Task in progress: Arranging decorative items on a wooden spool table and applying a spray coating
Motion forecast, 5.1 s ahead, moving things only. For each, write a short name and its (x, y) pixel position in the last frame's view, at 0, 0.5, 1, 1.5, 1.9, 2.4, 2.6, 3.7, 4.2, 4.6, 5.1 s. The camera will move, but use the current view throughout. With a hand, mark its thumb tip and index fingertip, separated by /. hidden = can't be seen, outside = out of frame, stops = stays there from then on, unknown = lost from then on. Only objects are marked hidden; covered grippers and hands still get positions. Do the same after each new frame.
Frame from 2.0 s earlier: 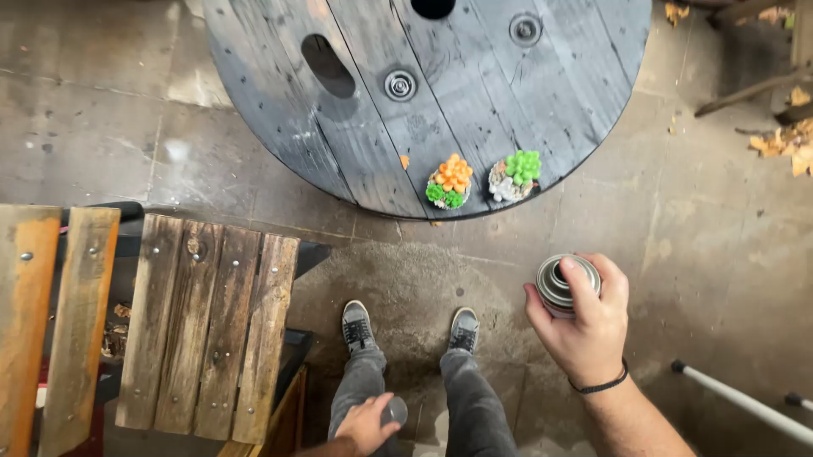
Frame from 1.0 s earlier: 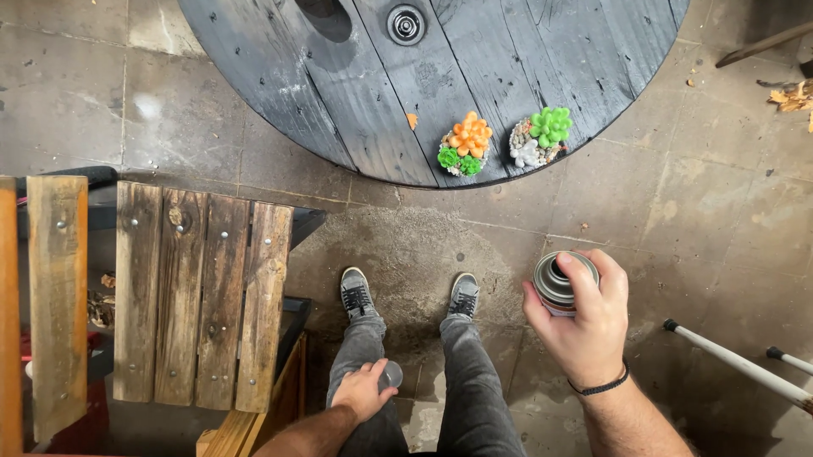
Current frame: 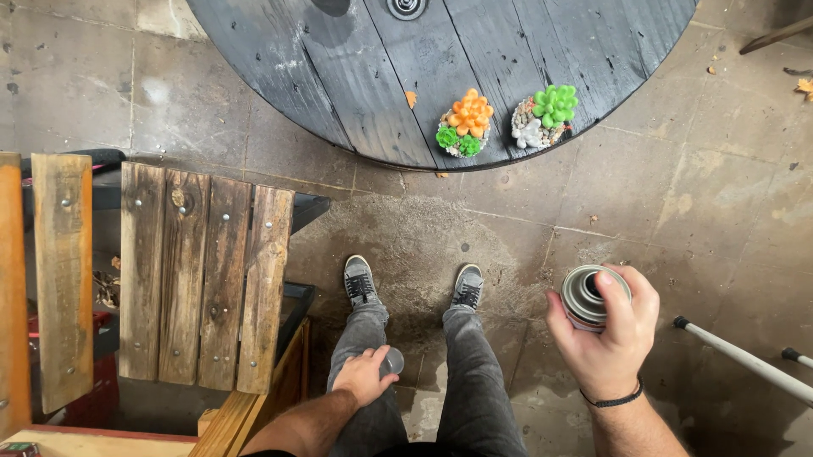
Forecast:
spray can: (592, 297) (580, 314) (561, 312) (568, 304) (606, 284) (629, 228) (624, 228) (497, 382) (495, 370) stops
clear plastic cap: (391, 361) (392, 361) (392, 360) (392, 361) (390, 357) (397, 356) (401, 354) (377, 156) (390, 126) stops
left hand: (396, 376)/(388, 347) (396, 376)/(388, 346) (397, 376)/(387, 347) (396, 376)/(388, 347) (394, 374)/(385, 344) (401, 370)/(392, 342) (405, 367)/(395, 339) (379, 169)/(355, 126) (402, 160)/(396, 140) (432, 169)/(426, 162) (432, 162)/(432, 165)
right hand: (555, 291)/(601, 277) (544, 315)/(583, 295) (523, 315)/(559, 294) (532, 308)/(567, 284) (566, 288)/(616, 262) (591, 245)/(624, 209) (589, 251)/(614, 211) (481, 400)/(501, 358) (477, 389)/(502, 345) stops

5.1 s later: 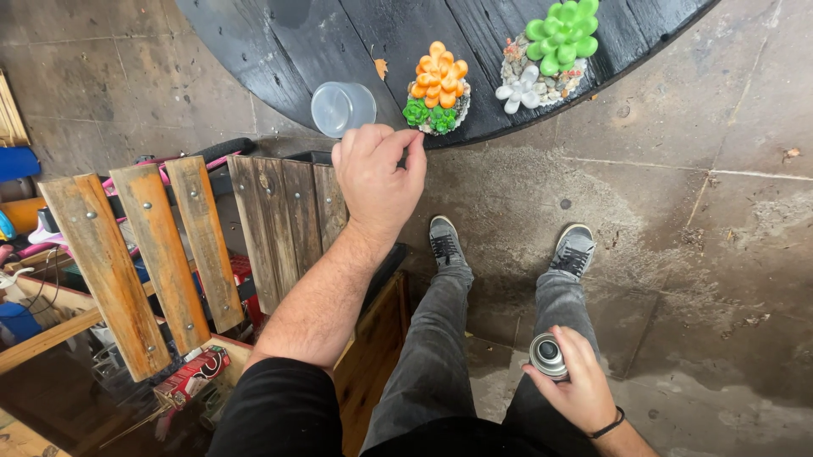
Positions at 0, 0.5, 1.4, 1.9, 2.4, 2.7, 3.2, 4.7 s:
left hand: (415, 136)/(415, 140) (402, 147)/(405, 139) (463, 146)/(442, 137) (465, 142)/(455, 103) (456, 147)/(437, 138) (433, 148)/(416, 153) (447, 165)/(441, 160) (433, 92)/(432, 94)

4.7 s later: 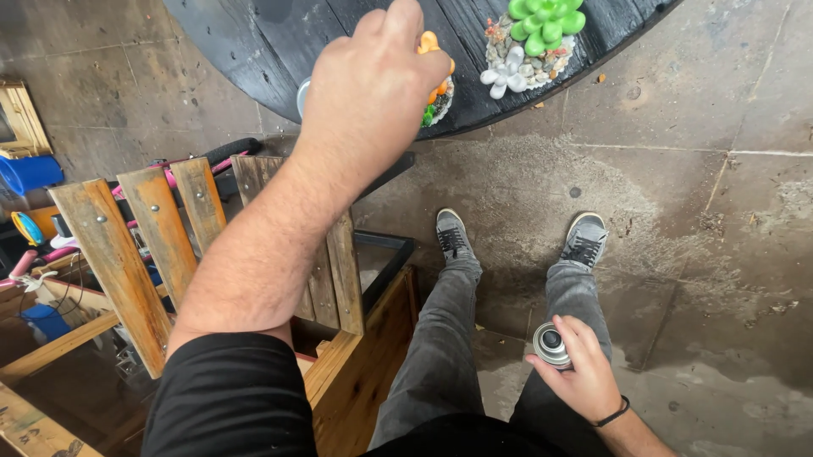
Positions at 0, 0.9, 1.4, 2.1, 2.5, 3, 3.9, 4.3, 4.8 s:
spray can: (553, 344) (558, 342) (557, 345) (559, 344) (559, 341) (556, 340) (546, 291) (537, 245) (508, 239)
orange and green succulent ornament: (436, 86) (436, 86) (436, 86) (436, 86) (436, 86) (413, 84) (382, 79) stops
left hand: (416, 81)/(414, 83) (393, 150)/(386, 158) (425, 102)/(428, 101) (453, 198)/(436, 206) (505, 204)/(467, 148) (490, 203)/(450, 136) (463, 351)/(413, 316) (457, 339)/(419, 307) (455, 337)/(419, 307)

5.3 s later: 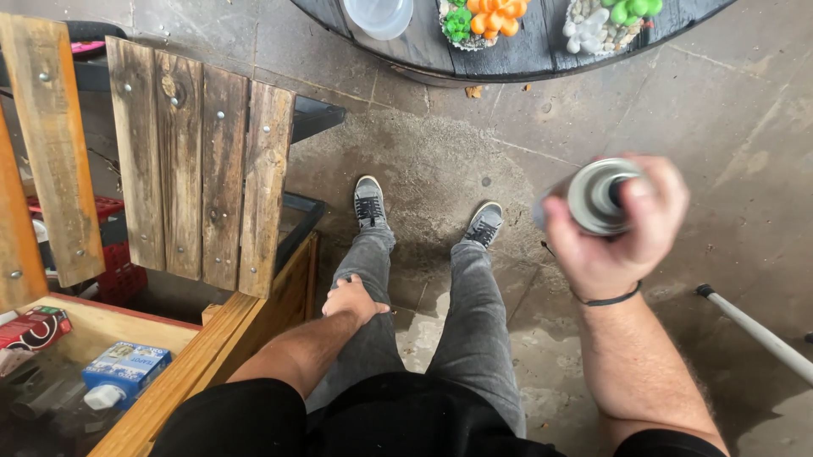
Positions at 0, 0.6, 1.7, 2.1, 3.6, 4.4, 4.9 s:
spray can: (594, 199) (588, 206) (584, 215) (576, 284) (538, 313) (570, 227) (584, 221)
orange and green succulent ornament: (480, 18) (480, 18) (480, 18) (480, 18) (483, 32) (462, 25) (462, 25)
left hand: (391, 307)/(352, 277) (391, 306)/(354, 275) (390, 304)/(352, 273) (375, 283)/(364, 264) (427, 145)/(449, 57) (385, 350)/(343, 325) (383, 344)/(347, 330)
right hand: (561, 194)/(649, 180) (537, 209)/(598, 189) (535, 223)/(590, 200) (540, 289)/(585, 268) (513, 325)/(537, 297) (522, 235)/(562, 198) (530, 231)/(586, 184)

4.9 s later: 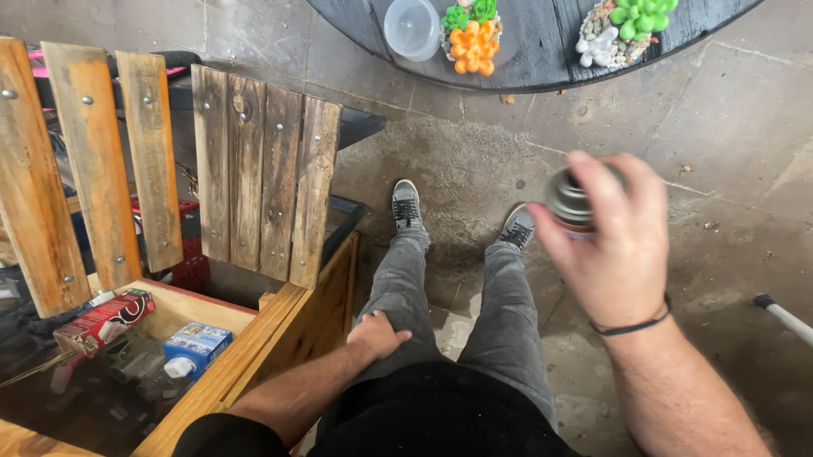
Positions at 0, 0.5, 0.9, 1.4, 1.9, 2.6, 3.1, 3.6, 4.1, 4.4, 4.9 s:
spray can: (581, 199) (575, 272) (606, 208) (574, 179) (689, 113) outside outside hidden hidden hidden outside
clear plastic cap: (413, 28) (431, 41) (338, 209) (300, 341) (321, 364) (347, 441) (502, 449) outside (794, 437) outside outside
left hand: (410, 327)/(378, 314) (425, 76)/(426, 11) (340, 218)/(333, 178) (307, 355)/(292, 311) (328, 377)/(306, 335) (362, 442)/(330, 415) (454, 421)/(409, 406) (698, 441)/(630, 439) (799, 418)/(731, 431) outside outside
right hand: (535, 210)/(579, 164) (544, 278)/(578, 241) (556, 213)/(609, 177) (527, 199)/(562, 151) (631, 127)/(689, 50) outside unknown

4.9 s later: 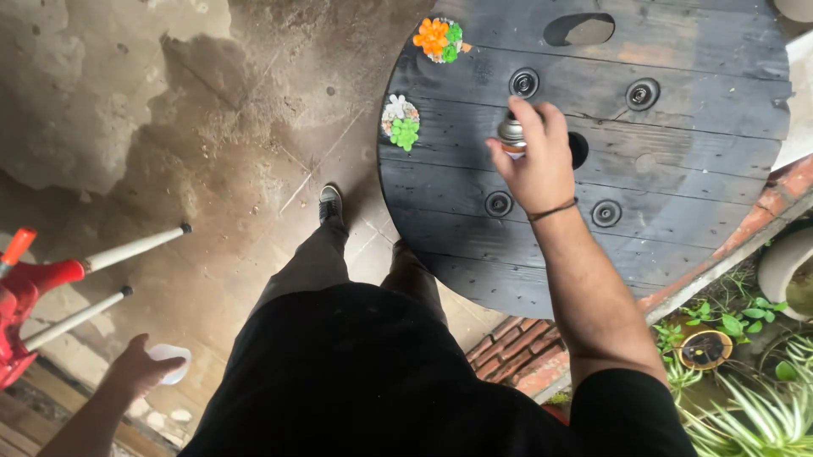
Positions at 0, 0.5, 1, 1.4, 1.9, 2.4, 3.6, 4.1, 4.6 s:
spray can: (513, 136) (509, 135) (523, 135) (507, 156) (499, 169) (588, 231) (294, 164) (267, 162) (260, 61)
clear plastic cap: (169, 363) (183, 381) (188, 393) (194, 398) (185, 375) (135, 313) outside outside outside
left hand: (183, 361)/(147, 336) (196, 379)/(160, 355) (202, 389)/(163, 363) (208, 393)/(169, 370) (197, 375)/(163, 348) (148, 315)/(121, 291) outside outside outside
right hand: (491, 143)/(513, 103) (490, 146)/(503, 108) (497, 146)/(512, 107) (491, 162)/(504, 126) (482, 172)/(503, 140) (625, 225)/(642, 239) (364, 190)/(407, 178) (269, 161)/(291, 202) (281, 43)/(292, 56)

